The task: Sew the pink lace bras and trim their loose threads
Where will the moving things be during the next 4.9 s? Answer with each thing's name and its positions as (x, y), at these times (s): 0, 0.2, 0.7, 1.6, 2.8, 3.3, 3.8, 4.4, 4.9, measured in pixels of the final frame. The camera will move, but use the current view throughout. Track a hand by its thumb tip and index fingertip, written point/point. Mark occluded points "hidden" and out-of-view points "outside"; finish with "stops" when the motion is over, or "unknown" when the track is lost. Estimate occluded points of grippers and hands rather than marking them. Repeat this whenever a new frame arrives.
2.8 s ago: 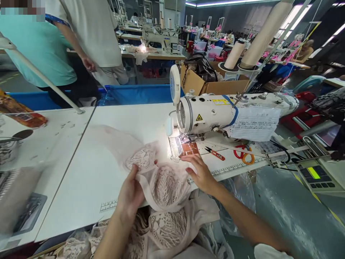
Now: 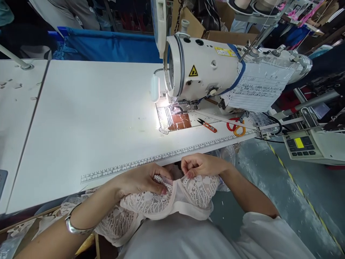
pale pink lace bra: (174, 196) (174, 196) (174, 195) (173, 194) (173, 194) (178, 195) (180, 196) (178, 187) (177, 183)
scissors with red and orange handles: (235, 126) (235, 126) (235, 126) (235, 126) (235, 126) (235, 126) (235, 126) (236, 127) (240, 155)
left hand: (169, 194)/(174, 189) (169, 194)/(167, 183) (167, 192)/(155, 176) (167, 195)/(164, 183) (169, 193)/(161, 184) (171, 175)/(158, 178) (180, 188)/(171, 191) (174, 184)/(173, 189) (172, 179)/(175, 183)
right hand: (185, 179)/(186, 175) (185, 180)/(186, 173) (184, 179)/(184, 174) (182, 173)/(186, 176) (185, 177)/(193, 172) (189, 180)/(193, 172) (187, 167)/(191, 173) (236, 131)/(232, 130) (242, 160)/(243, 160)

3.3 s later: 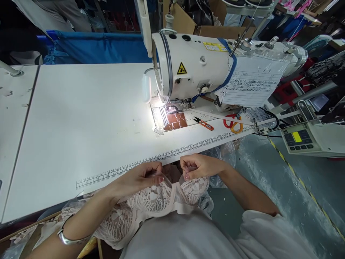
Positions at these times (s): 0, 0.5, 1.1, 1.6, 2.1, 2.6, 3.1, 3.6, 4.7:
pale pink lace bra: (174, 196) (176, 197) (175, 188) (174, 184) (171, 193) (169, 196) (169, 196) (170, 198) (168, 202)
scissors with red and orange handles: (232, 123) (232, 123) (234, 124) (238, 151) (186, 183) (192, 184) (198, 172) (193, 179) (192, 186)
left hand: (166, 177)/(153, 180) (176, 189)/(167, 192) (171, 185)/(171, 189) (168, 180)/(171, 184) (173, 189)/(176, 192) (170, 184)/(172, 186) (172, 186)/(174, 188) (171, 187)/(173, 190) (171, 192)/(174, 196)
right hand: (184, 181)/(189, 172) (182, 168)/(187, 174) (232, 127)/(229, 127) (240, 157)/(241, 157) (188, 185)/(181, 179) (186, 191)/(191, 184) (195, 176)/(198, 169) (198, 182)/(200, 178) (197, 191)/(199, 186)

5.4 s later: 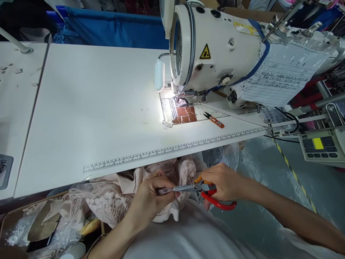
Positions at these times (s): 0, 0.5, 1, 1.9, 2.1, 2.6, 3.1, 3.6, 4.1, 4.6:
pale pink lace bra: (176, 199) (176, 196) (174, 196) (180, 197) (179, 197) (179, 196) (180, 194) (173, 190) stops
scissors with red and orange handles: (200, 187) (203, 179) (199, 169) (200, 164) (200, 164) (201, 164) (201, 165) (196, 180) (202, 175) (199, 181)
left hand: (179, 190)/(180, 194) (181, 188)/(178, 191) (174, 182)/(174, 189) (181, 189)/(176, 189) (176, 179)/(172, 188) (174, 177)/(173, 186) (185, 185)/(179, 193) (184, 179)/(183, 181) (182, 179)/(182, 183) (178, 183)/(181, 188)
right hand: (200, 197)/(212, 189) (194, 183)/(208, 180) (186, 180)/(194, 172) (191, 185)/(196, 173) (191, 185)/(197, 173) (192, 185)/(197, 172) (190, 186)/(196, 172) (179, 193)/(190, 179) (202, 188)/(205, 175) (196, 196)/(203, 182)

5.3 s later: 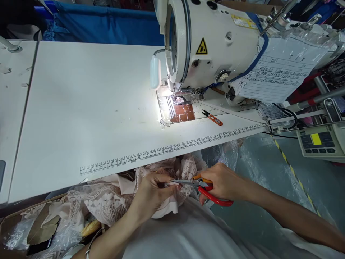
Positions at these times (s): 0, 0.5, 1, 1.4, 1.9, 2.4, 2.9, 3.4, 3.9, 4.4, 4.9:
pale pink lace bra: (172, 194) (176, 194) (176, 194) (177, 194) (175, 192) (172, 191) (170, 192) (170, 193) (170, 193) (172, 193) (176, 188)
scissors with red and orange handles: (199, 184) (200, 174) (199, 164) (197, 160) (204, 157) (196, 182) (194, 182) (193, 182) (193, 181) (199, 177) (240, 145)
left hand: (180, 185)/(180, 189) (185, 185)/(182, 189) (176, 180)/(169, 184) (176, 176)/(173, 184) (177, 179)/(176, 185) (175, 178)/(173, 185) (174, 179)/(172, 183) (173, 179)/(171, 185) (174, 178)/(171, 187) (176, 178)/(174, 187) (176, 178)/(170, 186)
right hand: (197, 202)/(209, 191) (192, 181)/(190, 172) (189, 183)/(197, 171) (189, 180)/(196, 169) (193, 165)/(202, 160) (191, 196)/(198, 180) (188, 195)/(195, 180) (188, 196)/(199, 186) (190, 195)/(197, 184) (194, 181)/(207, 181) (243, 152)/(244, 150)

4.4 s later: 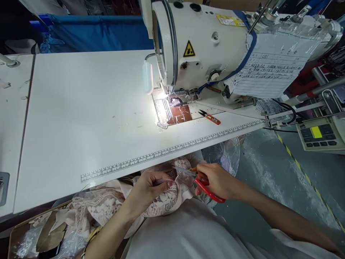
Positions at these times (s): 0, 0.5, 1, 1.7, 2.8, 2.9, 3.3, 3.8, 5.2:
pale pink lace bra: (171, 196) (175, 190) (179, 190) (176, 194) (203, 175) (174, 186) (152, 142) (154, 141) (172, 133)
scissors with red and orange handles: (198, 178) (239, 143) (246, 119) (246, 123) stops
left hand: (174, 181)/(173, 189) (174, 181)/(169, 189) (178, 183)/(172, 190) (180, 179)/(179, 187) (164, 249)/(197, 187) (62, 183)/(165, 155) (115, 117)/(120, 106) (104, 106)/(104, 104) (168, 119)/(173, 117)
right hand: (193, 182)/(207, 182) (242, 149)/(243, 148) (246, 119)/(252, 117) (185, 171)/(179, 169) (240, 169)/(211, 169) (195, 186)/(188, 184) (187, 123)/(183, 117) (165, 144)/(172, 146) (177, 112)/(178, 115)

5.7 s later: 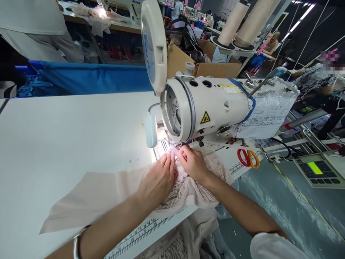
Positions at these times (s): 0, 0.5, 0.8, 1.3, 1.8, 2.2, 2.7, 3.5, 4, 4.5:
pale pink lace bra: (181, 184) (182, 187) (182, 188) (183, 187) (183, 187) (178, 179) (175, 182) (176, 175) (177, 170) (177, 167)
left hand: (177, 171)/(176, 157) (176, 169)/(175, 154) (176, 170)/(173, 153) (176, 169)/(172, 151) (168, 180)/(177, 165) (158, 161)/(171, 164) (172, 171)/(175, 168) (172, 168)/(172, 169) (171, 166)/(169, 163) (170, 165)/(170, 157)
right hand: (179, 153)/(179, 157) (178, 157)/(172, 151) (178, 157)/(172, 149) (179, 155)/(174, 152) (180, 157)/(173, 153) (179, 152)/(175, 157) (185, 169)/(189, 173) (184, 159)/(175, 154) (183, 155)/(175, 153) (183, 158)/(183, 153)

